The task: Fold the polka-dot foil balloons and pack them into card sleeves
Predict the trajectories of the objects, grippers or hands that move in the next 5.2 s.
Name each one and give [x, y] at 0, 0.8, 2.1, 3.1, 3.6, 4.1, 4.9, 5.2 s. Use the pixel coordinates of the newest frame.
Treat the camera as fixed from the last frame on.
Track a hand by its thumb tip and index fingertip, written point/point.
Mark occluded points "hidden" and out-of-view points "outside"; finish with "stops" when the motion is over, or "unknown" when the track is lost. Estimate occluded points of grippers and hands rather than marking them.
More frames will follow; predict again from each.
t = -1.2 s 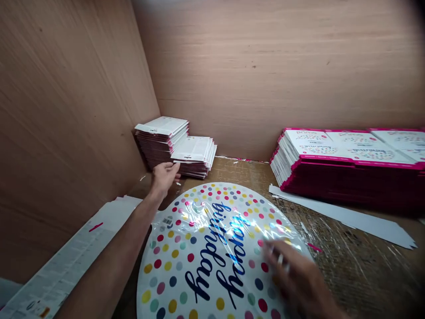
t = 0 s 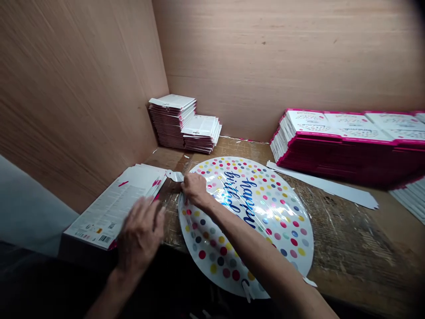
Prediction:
polka-dot happy birthday foil balloon: [246, 222] [243, 224] [246, 231] [246, 219] [244, 223] [245, 221] [253, 185] [246, 180]
left hand: [164, 212]/[161, 203] [193, 186]/[190, 183] unknown
right hand: [184, 184]/[186, 185] [199, 182]/[199, 188] [259, 180]/[266, 190] [285, 191]/[288, 180] [249, 198]/[247, 187] [292, 241]/[285, 240] [280, 181]/[281, 193] [293, 174]/[280, 184]

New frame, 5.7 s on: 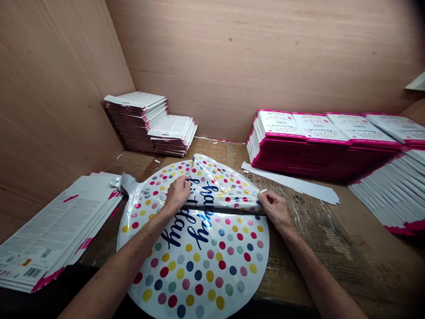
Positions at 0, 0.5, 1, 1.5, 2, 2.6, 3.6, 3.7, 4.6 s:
polka-dot happy birthday foil balloon: [221, 188] [216, 192] [216, 182] [215, 180] [215, 195] [215, 228] [188, 198] [191, 197] [191, 208]
left hand: [190, 182]/[191, 182] [191, 185]/[192, 183] [198, 180]/[196, 168] [207, 184]/[202, 173] [205, 178]/[201, 169] [217, 228]/[207, 231] [170, 211]/[159, 196] [170, 211]/[159, 196] [171, 203]/[169, 196]
right hand: [260, 195]/[261, 203] [188, 155]/[196, 160] [237, 209]/[229, 193] [241, 194]/[233, 184] unknown

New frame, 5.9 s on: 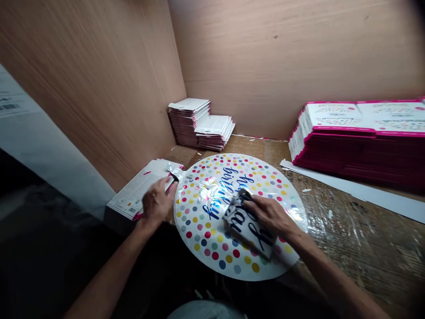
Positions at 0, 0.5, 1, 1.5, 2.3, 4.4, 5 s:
polka-dot happy birthday foil balloon: [251, 226] [262, 231] [285, 243] [252, 223] [247, 212] hidden hidden
white printed card sleeve: [136, 192] [146, 186] [225, 190] [226, 178] [231, 166] [250, 201] [252, 205]
left hand: [179, 185]/[175, 183] [149, 177]/[145, 184] [221, 200]/[225, 196] [228, 197]/[230, 201] [232, 192]/[225, 182] [230, 199]/[229, 214] [267, 198]/[265, 183]
right hand: [244, 203]/[252, 213] [259, 207]/[263, 217] [286, 218]/[282, 224] [247, 202]/[249, 200] [255, 194]/[258, 197] [247, 243]/[235, 222] [246, 250]/[236, 226]

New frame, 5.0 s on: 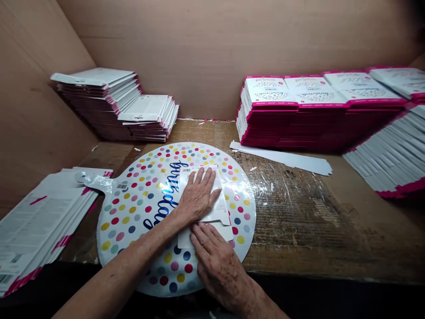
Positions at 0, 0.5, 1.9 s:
white printed card sleeve: [205, 204] [208, 224] [221, 225]
left hand: [219, 191]/[216, 174] [226, 202]/[224, 186] [217, 292]/[219, 261]
right hand: [201, 260]/[188, 235] [233, 259]/[225, 252] [238, 279]/[231, 266]

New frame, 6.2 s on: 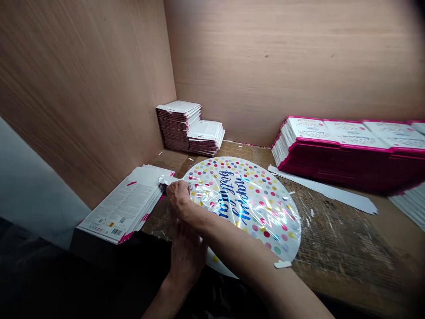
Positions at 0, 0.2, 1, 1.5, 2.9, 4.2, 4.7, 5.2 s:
polka-dot happy birthday foil balloon: [239, 208] [239, 210] [236, 217] [244, 217] [256, 200] [247, 186] [243, 209] [228, 214]
left hand: [205, 234]/[203, 214] [191, 224]/[193, 213] [215, 205]/[210, 205] [225, 219]/[220, 214] [231, 198]/[233, 195] [235, 190]/[221, 173] [250, 206]/[242, 210] [219, 207]/[206, 191]

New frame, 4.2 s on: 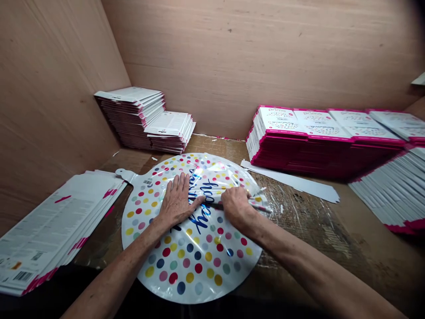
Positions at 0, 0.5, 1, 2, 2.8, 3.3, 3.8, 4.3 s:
polka-dot happy birthday foil balloon: [216, 188] [202, 221] [188, 227] [186, 198] [195, 199] [190, 231] [193, 205] [189, 233]
left hand: [200, 194]/[187, 176] [208, 218]/[204, 221] [174, 223]/[161, 202] [163, 216]/[160, 215] [172, 205]/[166, 206] unknown
right hand: [226, 202]/[225, 198] [215, 281]/[211, 223] [214, 242]/[202, 230] [203, 200]/[207, 206] [183, 219]/[180, 205] [207, 247]/[194, 242] [206, 195]/[210, 197] [186, 215]/[188, 207]

